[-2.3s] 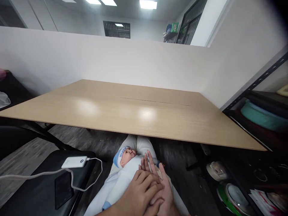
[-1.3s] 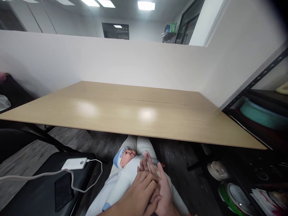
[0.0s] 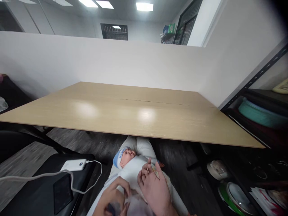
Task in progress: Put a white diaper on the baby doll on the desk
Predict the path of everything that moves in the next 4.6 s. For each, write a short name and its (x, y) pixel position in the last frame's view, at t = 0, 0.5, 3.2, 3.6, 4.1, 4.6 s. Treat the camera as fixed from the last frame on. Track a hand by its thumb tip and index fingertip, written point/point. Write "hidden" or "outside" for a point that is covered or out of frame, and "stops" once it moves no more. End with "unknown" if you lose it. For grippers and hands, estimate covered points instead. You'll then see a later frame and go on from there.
white diaper: hidden hidden (146, 193) (146, 193) (146, 193) (154, 186)
left hand: (129, 200)/(127, 203) (118, 161)/(120, 162) unknown
right hand: (153, 162)/(149, 160) (156, 161)/(145, 162) (156, 158)/(158, 163) (156, 158)/(158, 164) (164, 158)/(164, 165) (157, 168)/(157, 168)

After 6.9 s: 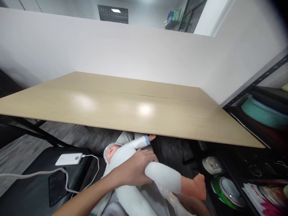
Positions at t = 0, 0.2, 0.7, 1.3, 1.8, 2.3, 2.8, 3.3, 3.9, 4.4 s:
baby doll in white outfit: (127, 167) (127, 167) (128, 173) (128, 172) (128, 174) (121, 177) (149, 146) (149, 136) (147, 114) (145, 99)
left hand: (155, 180)/(158, 169) (157, 189)/(161, 176) (164, 192)/(161, 188) (160, 187)/(158, 185) (155, 199)/(157, 183) (164, 199)/(173, 189) (124, 143)/(124, 128) (128, 130)/(129, 121) (127, 110)/(125, 107) (129, 96)/(127, 92)

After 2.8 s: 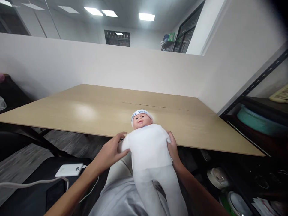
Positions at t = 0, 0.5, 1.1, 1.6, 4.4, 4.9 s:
baby doll in white outfit: (150, 154) (150, 144) (147, 121) (145, 107) (145, 104) (145, 104)
left hand: (127, 150)/(127, 135) (130, 137)/(131, 129) (129, 119)/(127, 116) (131, 106)/(129, 102) unknown
right hand: (161, 138)/(162, 135) (169, 137)/(168, 134) (161, 122)/(164, 121) (157, 108)/(159, 108) (146, 169)/(145, 169) (147, 169)/(145, 169)

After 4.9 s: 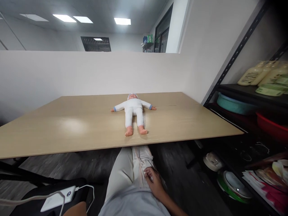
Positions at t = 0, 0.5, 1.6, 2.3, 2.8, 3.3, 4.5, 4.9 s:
white diaper: (143, 164) (143, 167) (145, 165) (141, 158) (138, 155) (138, 161) (133, 150) (135, 146)
right hand: (146, 173)/(144, 173) (154, 168)/(153, 167) (153, 170)/(153, 155) (148, 153)/(149, 154) (142, 148)/(141, 142) (132, 150)/(129, 138) (134, 147)/(132, 136) (133, 139)/(130, 129)

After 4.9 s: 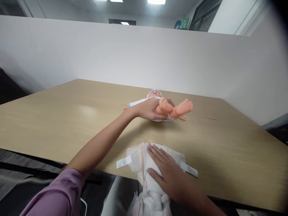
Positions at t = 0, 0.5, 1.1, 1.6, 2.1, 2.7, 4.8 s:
white diaper: (152, 186) (154, 147) (153, 135) (154, 135) (154, 137) (154, 137) (155, 120)
left hand: (169, 120)/(172, 114) (169, 108)/(167, 103) (168, 109)/(167, 102) (170, 115)/(168, 107) (156, 131)/(161, 118) (134, 142)/(146, 129) (147, 107)/(146, 111)
right hand: (149, 169)/(147, 149) (147, 128)/(145, 119) (159, 118)/(158, 118) (172, 125)/(170, 117) unknown

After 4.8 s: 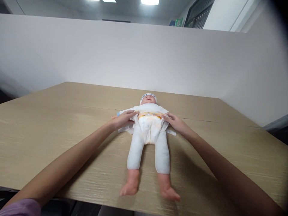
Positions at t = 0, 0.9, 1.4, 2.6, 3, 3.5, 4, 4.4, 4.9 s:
left hand: (140, 113)/(139, 117) (136, 116)/(134, 115) (166, 120)/(161, 116) (163, 127)/(160, 117) (141, 119)/(140, 111) (127, 129)/(121, 130) (129, 115)/(123, 122) (141, 112)/(135, 119) (143, 111)/(142, 114)

